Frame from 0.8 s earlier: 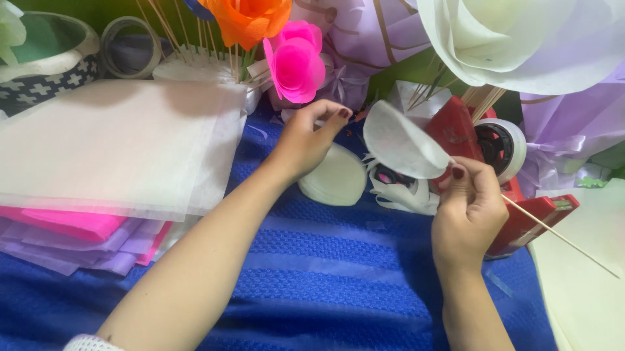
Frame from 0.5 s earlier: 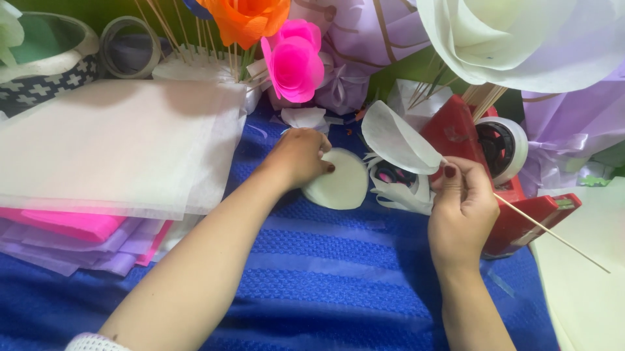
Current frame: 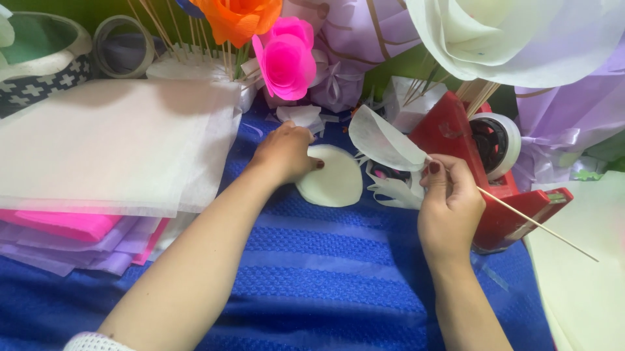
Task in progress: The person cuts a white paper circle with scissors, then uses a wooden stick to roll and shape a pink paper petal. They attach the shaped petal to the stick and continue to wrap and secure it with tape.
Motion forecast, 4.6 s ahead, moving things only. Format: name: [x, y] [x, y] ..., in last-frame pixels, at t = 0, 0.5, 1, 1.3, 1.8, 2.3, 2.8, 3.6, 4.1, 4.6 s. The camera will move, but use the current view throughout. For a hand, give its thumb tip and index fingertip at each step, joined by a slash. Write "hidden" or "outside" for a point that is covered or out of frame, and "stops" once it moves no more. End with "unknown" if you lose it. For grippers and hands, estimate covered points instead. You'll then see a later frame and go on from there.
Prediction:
wooden stick with white paper petal: [430, 159] [428, 158] [435, 156] [439, 151] [415, 140] [406, 153] [406, 166] [400, 164] [407, 162] [410, 165]
white paper circle: [329, 175] [331, 160] [347, 124] [365, 139] [375, 142] [373, 146] [372, 171] [369, 164] [375, 158] [376, 156]
left hand: [318, 161]/[310, 146] [314, 142]/[309, 136] [327, 121]/[327, 125] [340, 131]/[339, 122] [354, 147]/[375, 105] [366, 148]/[367, 116] [367, 163]/[372, 147] [368, 158]/[375, 146] [365, 159]/[372, 146] [363, 162]/[370, 148]
right hand: [442, 160]/[427, 160] [441, 162]/[426, 162] [446, 160]/[428, 155] [447, 150]/[432, 149] [415, 146]/[410, 140] [406, 158]/[401, 151] [411, 168]/[404, 160] [404, 167]/[400, 160] [411, 167]/[406, 158] [415, 170]/[410, 160]

